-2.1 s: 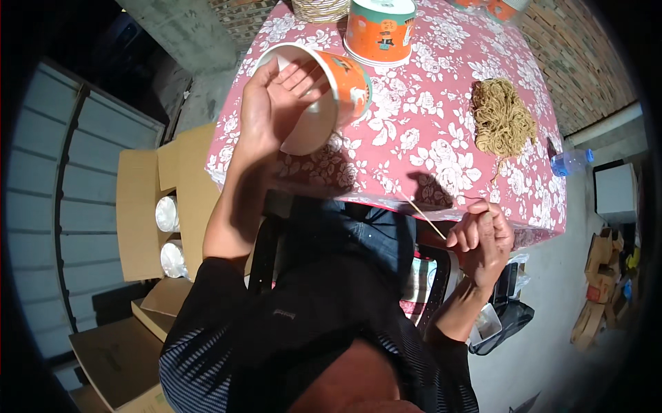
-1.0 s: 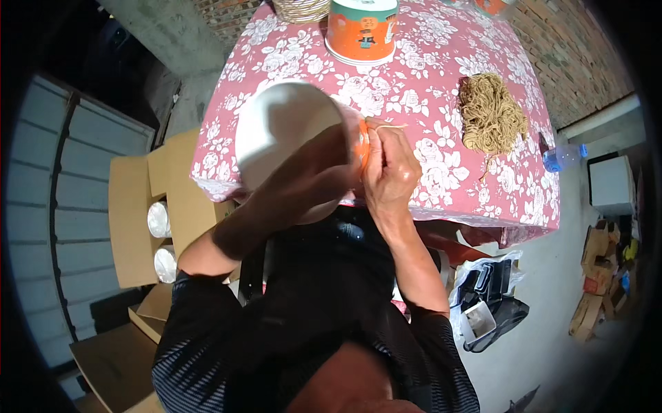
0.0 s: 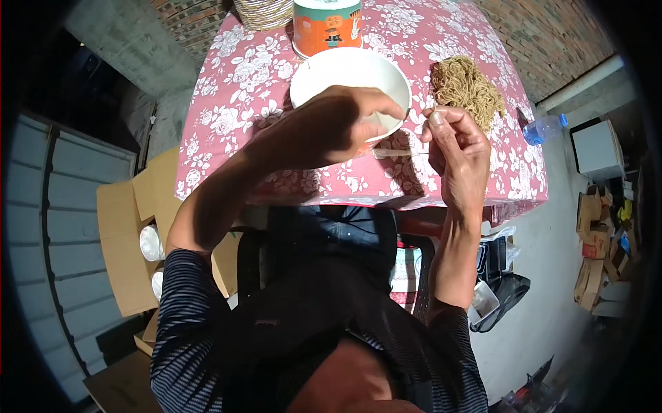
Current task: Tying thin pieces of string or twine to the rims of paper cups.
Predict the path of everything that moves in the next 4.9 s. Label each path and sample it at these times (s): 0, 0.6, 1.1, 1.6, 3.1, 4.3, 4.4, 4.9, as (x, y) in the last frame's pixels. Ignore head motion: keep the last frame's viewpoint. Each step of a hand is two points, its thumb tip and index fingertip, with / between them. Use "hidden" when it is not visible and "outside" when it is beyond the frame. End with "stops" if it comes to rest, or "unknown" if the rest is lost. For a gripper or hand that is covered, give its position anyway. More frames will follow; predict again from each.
orange paper cup: (350, 95) (350, 94) (350, 94) (363, 90) (350, 85) (353, 88) (355, 88) (344, 90)
piece of tan twine: (399, 153) (395, 152) (409, 146) (481, 10) (379, 116) (376, 122) stops
left hand: (388, 139)/(397, 117) (413, 114)/(408, 108) (407, 151)/(402, 118) (395, 139)/(401, 121) (340, 109)/(369, 86) (347, 119)/(374, 98) (351, 119)/(374, 98) (360, 122)/(366, 118)
right hand: (436, 115)/(426, 116) (418, 126)/(413, 123) (492, 110)/(476, 101) (505, 6)/outside (386, 127)/(385, 130) (384, 125)/(383, 128) (384, 127)/(383, 131) (379, 127)/(377, 129)

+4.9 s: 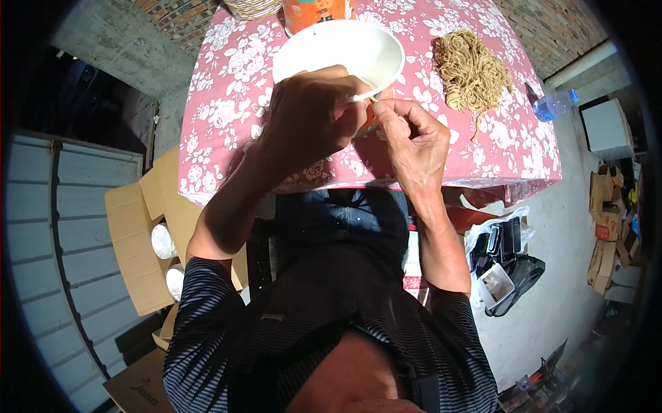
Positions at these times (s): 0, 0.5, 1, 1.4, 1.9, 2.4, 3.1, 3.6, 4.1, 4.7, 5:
orange paper cup: (340, 70) (339, 73) (336, 67) (337, 66) (337, 68) (345, 70) (337, 92) (339, 85) (338, 85) (333, 84) (332, 92)
piece of tan twine: (372, 101) (370, 107) (369, 108) (369, 104) (371, 115) (372, 118) (374, 105) (381, 103) (369, 102) (375, 110) (360, 129)
left hand: (359, 103)/(365, 98) (356, 102)/(360, 90) (356, 105)/(363, 81) (354, 105)/(363, 86) (362, 99)/(373, 96) (372, 104)/(366, 102) (361, 80)/(358, 83) (372, 105)/(369, 101) (362, 95)/(365, 97) (364, 130)/(373, 98) (363, 116)/(373, 94)
right hand: (380, 107)/(378, 109) (378, 117)/(376, 115) (376, 119)/(377, 116) (377, 115)/(376, 112) (378, 117)/(379, 116) (377, 121)/(382, 117) (377, 113)/(375, 112) (376, 114)/(384, 108) (376, 117)/(383, 109) (380, 115)/(381, 104) (368, 132)/(364, 119)

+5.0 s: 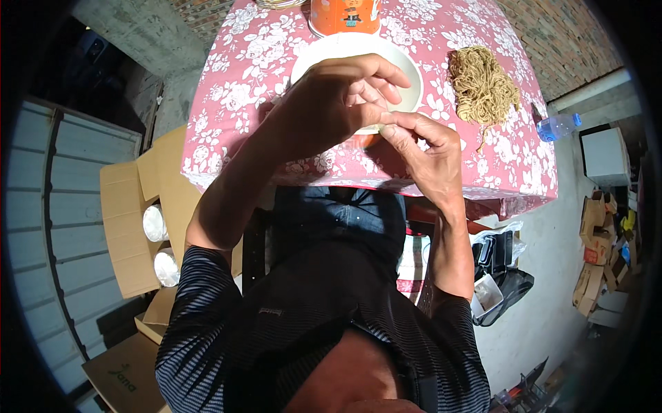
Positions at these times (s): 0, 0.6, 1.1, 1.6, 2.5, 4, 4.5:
orange paper cup: (358, 87) (358, 79) (383, 86) (440, 124) (444, 159) (409, 87) (414, 90)
piece of tan twine: (381, 125) (398, 101) (420, 126) (429, 73) (435, 117) (386, 79) (402, 89)
left hand: (387, 113)/(398, 93) (387, 107)/(387, 104) (399, 136)/(392, 136) (402, 97)/(396, 87) (414, 138)/(409, 134) (370, 76)/(369, 73) (391, 94)/(396, 75)
right hand: (387, 130)/(384, 117) (388, 121)/(390, 112) (459, 89)/(453, 80) (470, 99)/(464, 75) (445, 91)/(447, 81) (404, 84)/(406, 86) (412, 95)/(414, 106)

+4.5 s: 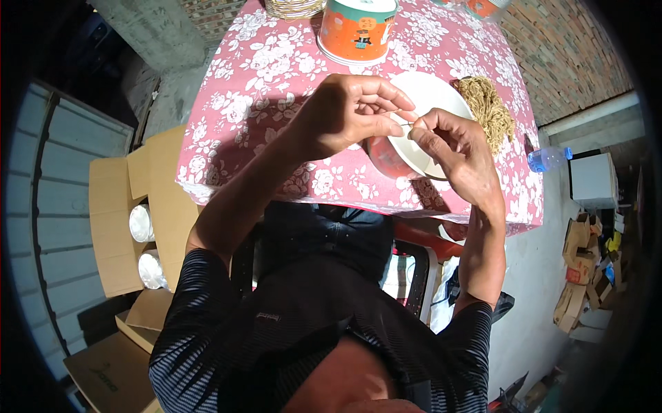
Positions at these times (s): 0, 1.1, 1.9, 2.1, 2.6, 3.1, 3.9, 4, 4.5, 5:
orange paper cup: (419, 126) (429, 133) (424, 132) (423, 131) (421, 130) (426, 131) (420, 140) (422, 140) (430, 146) (407, 157)
piece of tan twine: (408, 124) (412, 119) (411, 126) (409, 128) (413, 129) (405, 124) (418, 132) (419, 138) (452, 125) (402, 149)
left hand: (397, 128)/(404, 109) (401, 122)/(399, 118) (397, 121)/(397, 118) (397, 117)/(396, 114) (399, 120)/(395, 121) (400, 113)/(400, 108) (399, 136)/(399, 125) (398, 140)/(398, 132) (384, 134)/(383, 129) (356, 115)/(358, 105)
right hand: (417, 132)/(417, 141) (426, 123)/(417, 125) (416, 136)/(416, 138) (419, 135)/(416, 135) (417, 134)/(418, 129) (418, 132)/(420, 133) (422, 137)/(424, 140) (431, 134)/(428, 139) (511, 121)/(500, 118) (435, 224)/(459, 196)

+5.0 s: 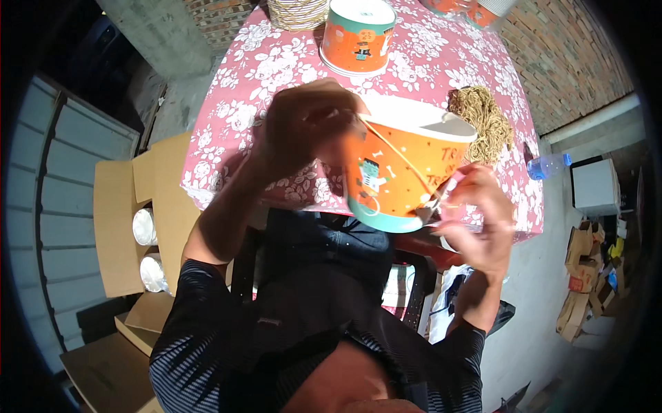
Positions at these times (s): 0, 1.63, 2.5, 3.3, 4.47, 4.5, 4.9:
orange paper cup: (403, 163) outside outside hidden hidden hidden hidden
orange paper cup: (358, 37) (358, 37) (358, 37) (371, 34) (487, 70) (507, 72) (418, 106)
short stack of orange paper cups: hidden hidden hidden (332, 52) (391, 63) (391, 59) (332, 34)
left hand: (355, 122)/(357, 113) (203, 163)/(198, 149) (238, 160)/(234, 154) (274, 116)/(271, 110) (357, 55)/(358, 57) (349, 56)/(352, 57) (300, 40)/(298, 38)
right hand: (431, 228)/(455, 201) outside unknown

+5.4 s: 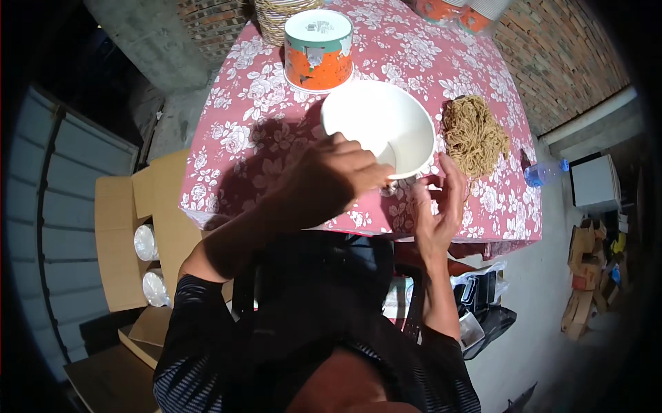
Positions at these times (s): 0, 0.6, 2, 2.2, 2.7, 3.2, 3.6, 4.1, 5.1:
orange paper cup: (378, 131) (379, 135) (348, 119) stops
piece of tan twine: hidden hidden (464, 165) (464, 151) (461, 177) (431, 208) (419, 215) (418, 219) (373, 180)
left hand: (371, 181)/(384, 168) (364, 146)/(370, 137) (396, 223)/(409, 220) (395, 231)/(409, 224) (400, 226)/(405, 219) (424, 204)/(426, 197) (419, 194)/(415, 173) (411, 212)/(409, 199) (358, 167)/(366, 142)
right hand: (418, 183)/(430, 161) (412, 157)/(416, 152) (472, 163)/(472, 167) (468, 153)/(469, 161) (461, 187)/(459, 187) (401, 240)/(406, 240) (398, 264)/(404, 264) (422, 252)/(441, 225) (385, 195)/(381, 192)

